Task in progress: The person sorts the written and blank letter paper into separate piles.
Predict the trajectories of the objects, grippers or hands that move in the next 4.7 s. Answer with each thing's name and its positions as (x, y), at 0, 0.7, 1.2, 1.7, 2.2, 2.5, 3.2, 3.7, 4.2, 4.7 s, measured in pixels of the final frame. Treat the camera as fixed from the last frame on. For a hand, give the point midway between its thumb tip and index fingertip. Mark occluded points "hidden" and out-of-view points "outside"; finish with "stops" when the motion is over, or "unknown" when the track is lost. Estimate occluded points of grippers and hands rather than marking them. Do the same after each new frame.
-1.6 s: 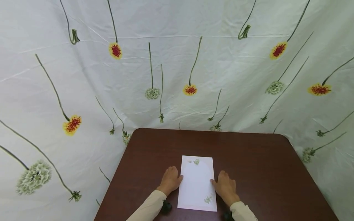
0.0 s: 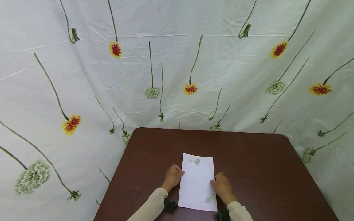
white floral letter paper: (198, 181) (195, 179) (187, 176) (169, 177) (155, 180) stops
left hand: (175, 171) (174, 168) (166, 168) (147, 170) (136, 172) (134, 172) (142, 168) (170, 165) (180, 172) (180, 173)
right hand: (208, 179) (204, 175) (198, 174) (179, 171) (166, 174) (165, 173) (171, 170) (197, 165) (206, 173) (204, 174)

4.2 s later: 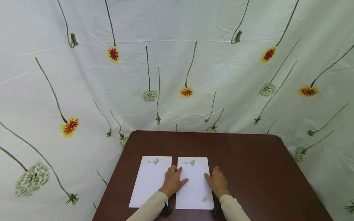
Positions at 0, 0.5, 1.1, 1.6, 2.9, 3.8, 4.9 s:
white floral letter paper: (194, 182) (194, 182) (194, 181) (194, 181) (212, 178) (234, 185) (235, 187)
left hand: (178, 173) (178, 174) (178, 174) (177, 172) (188, 169) (208, 175) (211, 179)
right hand: (203, 173) (201, 175) (200, 173) (200, 172) (218, 169) (239, 177) (242, 179)

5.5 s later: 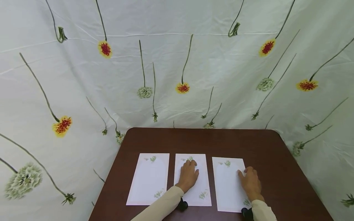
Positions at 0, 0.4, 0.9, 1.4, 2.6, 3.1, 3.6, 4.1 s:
white floral letter paper: (193, 180) (193, 180) (193, 180) (193, 180) (187, 182) (187, 182) (185, 180) (184, 177)
left hand: (190, 167) (175, 164) (175, 166) (173, 166) (173, 166) (173, 166) (173, 166) (170, 164)
right hand: (234, 172) (205, 166) (199, 171) (199, 171) (198, 172) (198, 171) (197, 169) (197, 164)

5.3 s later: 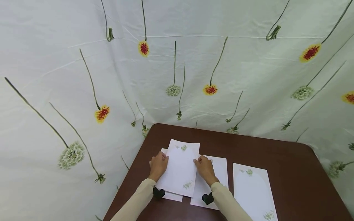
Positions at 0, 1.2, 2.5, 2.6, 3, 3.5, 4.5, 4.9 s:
white floral letter paper: (180, 167) (171, 172) stops
left hand: (161, 157) (151, 162) (150, 162) (150, 162) (161, 159) (187, 165) (193, 172) (193, 171)
right hand: (189, 161) (179, 165) (179, 164) (182, 163) (203, 163) (218, 171) (218, 174) (217, 174)

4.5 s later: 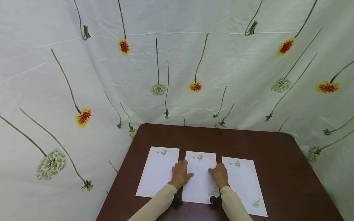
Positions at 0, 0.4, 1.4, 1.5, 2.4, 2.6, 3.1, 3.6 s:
white floral letter paper: (200, 177) (200, 177) (201, 176) (201, 175) (211, 171) (219, 172) (236, 177) (241, 181)
left hand: (183, 169) (183, 168) (183, 167) (183, 167) (187, 164) (194, 164) (210, 170) (216, 173)
right hand: (208, 169) (206, 170) (208, 167) (207, 166) (218, 163) (226, 162) (244, 168) (249, 173)

